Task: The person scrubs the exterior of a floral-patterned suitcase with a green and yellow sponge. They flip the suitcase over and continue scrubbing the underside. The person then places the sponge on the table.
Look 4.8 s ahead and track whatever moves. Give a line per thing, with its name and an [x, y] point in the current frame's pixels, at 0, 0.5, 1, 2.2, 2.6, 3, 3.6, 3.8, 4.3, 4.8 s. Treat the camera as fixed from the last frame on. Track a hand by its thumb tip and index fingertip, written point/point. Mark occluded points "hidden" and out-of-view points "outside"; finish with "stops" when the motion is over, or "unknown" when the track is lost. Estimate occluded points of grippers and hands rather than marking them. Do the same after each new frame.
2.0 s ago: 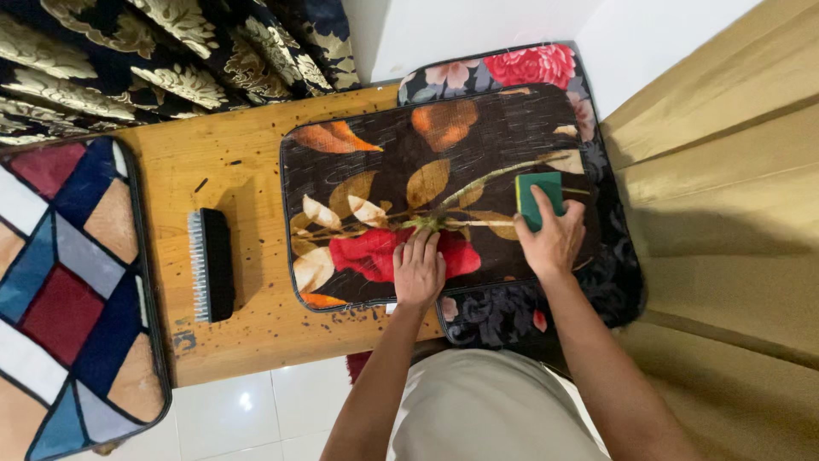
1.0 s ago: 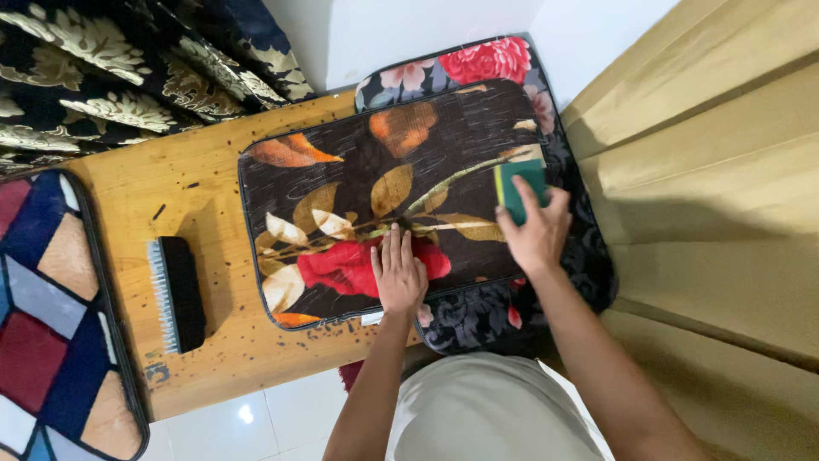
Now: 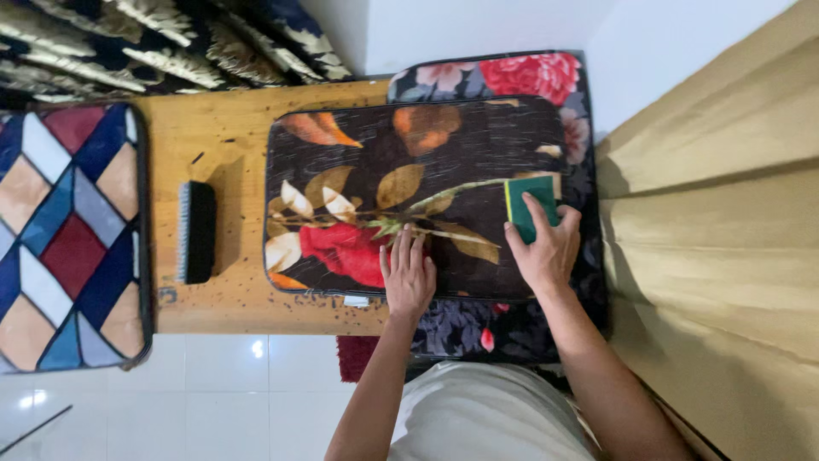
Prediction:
green and yellow sponge: [532, 207] [401, 185] [458, 157] [437, 162] [540, 151] [499, 159] [597, 166] [549, 155] [418, 131] [465, 100]
left hand: [427, 259]/[418, 234] [395, 227]/[386, 201] [395, 212]/[388, 187] [398, 202]/[387, 175] [397, 203]/[387, 177] [451, 210]/[445, 181] [489, 208]/[487, 181] [464, 202]/[459, 175] [402, 165]/[394, 138] [394, 163]/[390, 135]
right hand: [508, 228]/[528, 196] [397, 212]/[393, 178] [440, 182]/[452, 148] [428, 190]/[431, 154] [513, 168]/[537, 137] [483, 182]/[493, 147] [567, 184]/[595, 153] [525, 173]/[551, 139] [411, 158]/[413, 121] [447, 124]/[463, 91]

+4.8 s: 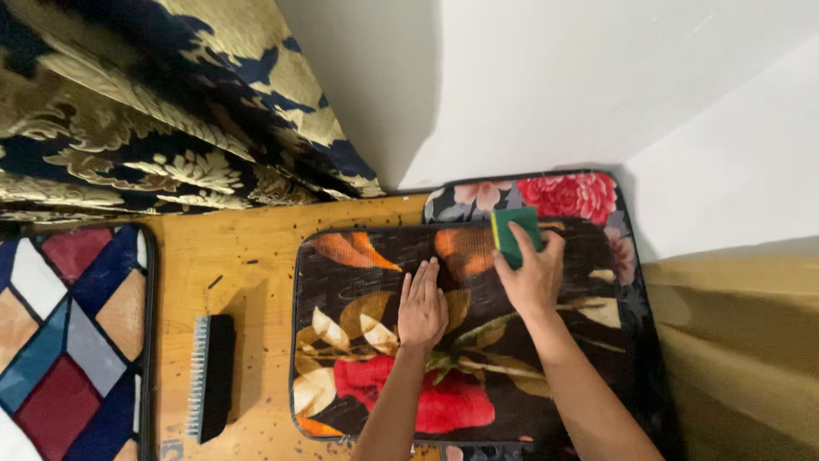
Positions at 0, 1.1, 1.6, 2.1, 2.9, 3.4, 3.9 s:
green and yellow sponge: [516, 236] [547, 229] [604, 241] [566, 242] [554, 244] [649, 251] [459, 270]
left hand: [437, 290]/[433, 263] [469, 270]/[467, 244] [522, 246]/[517, 223] [516, 249]/[512, 232] [513, 245]/[511, 227] [510, 249]/[508, 225] [438, 318]/[432, 292]
right hand: [497, 258]/[514, 227] [529, 253]/[547, 221] [586, 261]/[601, 232] [553, 265]/[570, 235] [540, 266]/[554, 236] [618, 265]/[650, 239] [449, 296]/[455, 262]

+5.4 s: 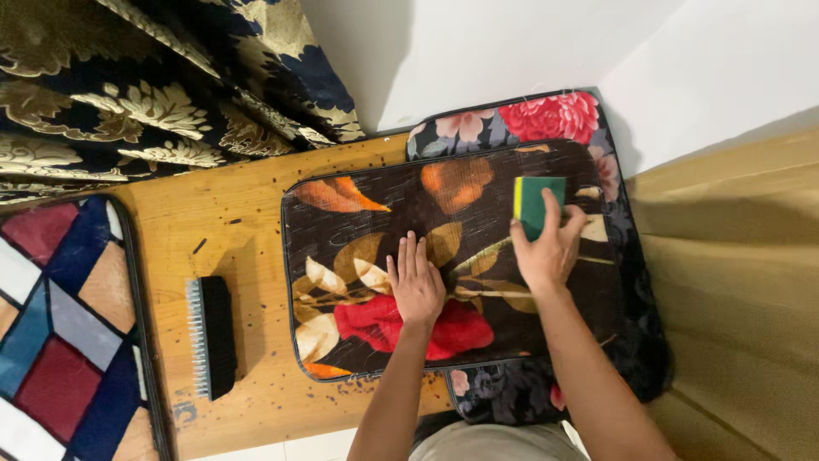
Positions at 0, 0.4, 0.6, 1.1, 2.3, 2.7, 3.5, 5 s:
green and yellow sponge: [540, 206] [489, 230] [540, 219] [651, 225] [486, 227] [495, 197] [478, 188] [512, 164]
left hand: [428, 265]/[419, 238] [430, 266]/[422, 241] [430, 266]/[423, 240] [500, 277]/[495, 250] [464, 261]/[451, 236] [434, 236]/[427, 215] [427, 222]/[424, 197] [449, 198]/[444, 173]
right hand: [516, 224]/[548, 190] [479, 256]/[485, 223] [525, 243]/[535, 210] [624, 241]/[655, 211] [480, 252]/[484, 217] [487, 224]/[492, 191] [473, 215]/[468, 183] [495, 191]/[500, 160]

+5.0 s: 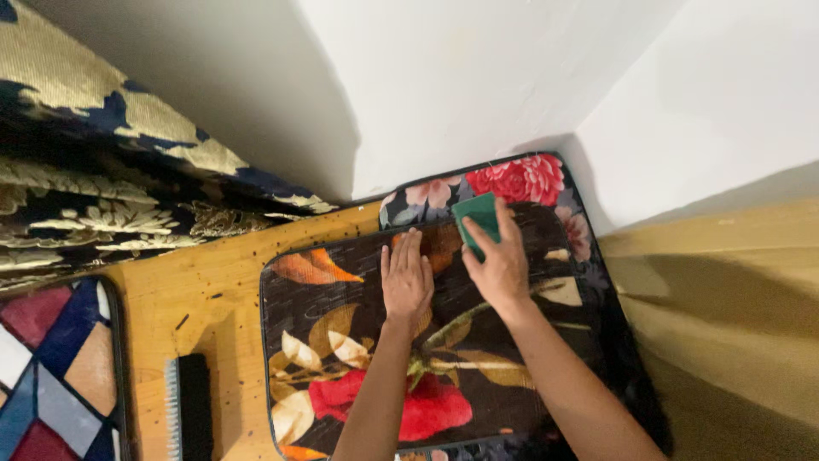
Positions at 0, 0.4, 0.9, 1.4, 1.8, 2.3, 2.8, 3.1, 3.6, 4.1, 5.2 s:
green and yellow sponge: [480, 224] [521, 213] [485, 222] [561, 212] [497, 246] [550, 251] [469, 301] [530, 296] [441, 359] [478, 376] [465, 420]
left hand: [422, 258]/[416, 233] [441, 238]/[435, 217] [451, 238]/[446, 218] [454, 249]/[450, 223] [449, 301]/[441, 275] [430, 343]/[417, 318] [420, 395]/[403, 369] [409, 408]/[390, 382] [421, 419]/[411, 386] [424, 433]/[415, 396] [442, 444]/[427, 406]
right hand: [466, 251]/[467, 221] [510, 237]/[510, 209] [479, 248]/[477, 222] [541, 233]/[551, 206] [489, 272]/[490, 245] [529, 271]/[538, 246] [460, 327]/[461, 300] [510, 315]/[520, 290] [432, 383]/[435, 355] [462, 395]/[472, 373] [459, 446]/[455, 424]

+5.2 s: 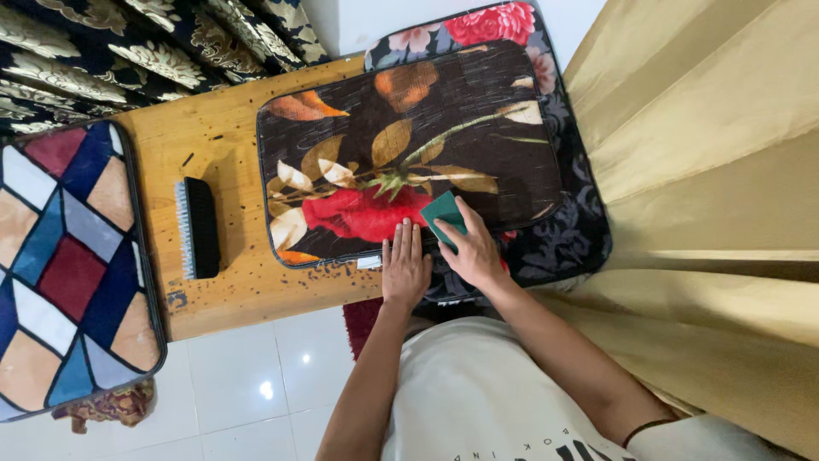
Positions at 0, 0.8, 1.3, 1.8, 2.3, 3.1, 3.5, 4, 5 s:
green and yellow sponge: [445, 219] [510, 205] [586, 202] [433, 227] [506, 205] [525, 214] [456, 230] [559, 212] [507, 217]
left hand: [427, 257]/[413, 225] [520, 265]/[518, 237] [517, 268]/[520, 245] [418, 256]/[403, 230] [403, 256]/[399, 228] [404, 260]/[396, 230] [428, 264]/[429, 236] [435, 265]/[436, 238] [475, 264]/[472, 241]
right hand: [441, 244]/[437, 220] [518, 232]/[518, 207] [580, 222]/[591, 198] [434, 249]/[427, 226] [480, 221]/[487, 197] [496, 231]/[513, 204] [444, 257]/[449, 224] [535, 232]/[557, 202] [509, 242]/[516, 209]

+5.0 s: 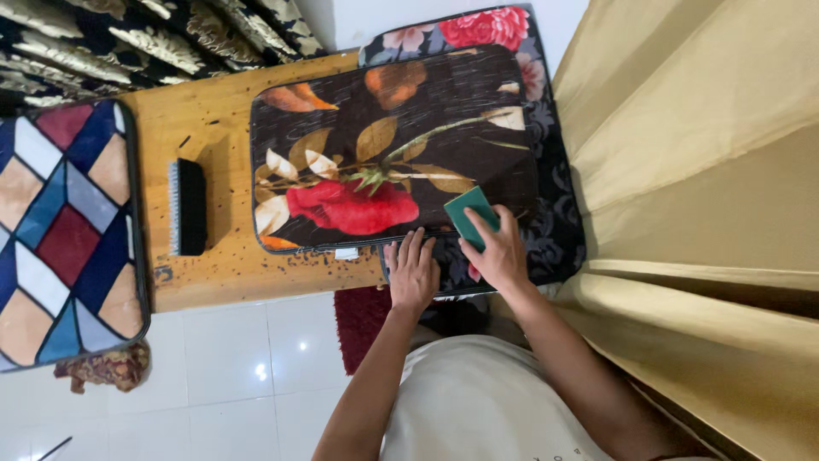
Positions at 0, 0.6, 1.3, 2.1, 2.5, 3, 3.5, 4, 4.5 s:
green and yellow sponge: [472, 218] [464, 206] [254, 249] [217, 273] stops
brown mat with red rose pattern: [394, 150] [394, 150] [394, 150] [394, 150] [386, 145] [382, 136] [345, 177] [336, 137] [357, 127]
left hand: [432, 261]/[430, 239] [423, 256]/[413, 235] [228, 262]/[200, 250] [309, 275]/[317, 264] [348, 237]/[363, 234] [332, 199]/[345, 204] [214, 211]/[240, 216] [229, 138]/[226, 108] [305, 124]/[296, 96]
right hand: [463, 241]/[470, 208] [451, 231]/[460, 194] [262, 276]/[250, 247] [377, 229]/[380, 229] [380, 227]/[378, 227] [409, 179]/[400, 190] [321, 178]/[317, 199] [262, 57]/[270, 90] [317, 10]/[318, 36]

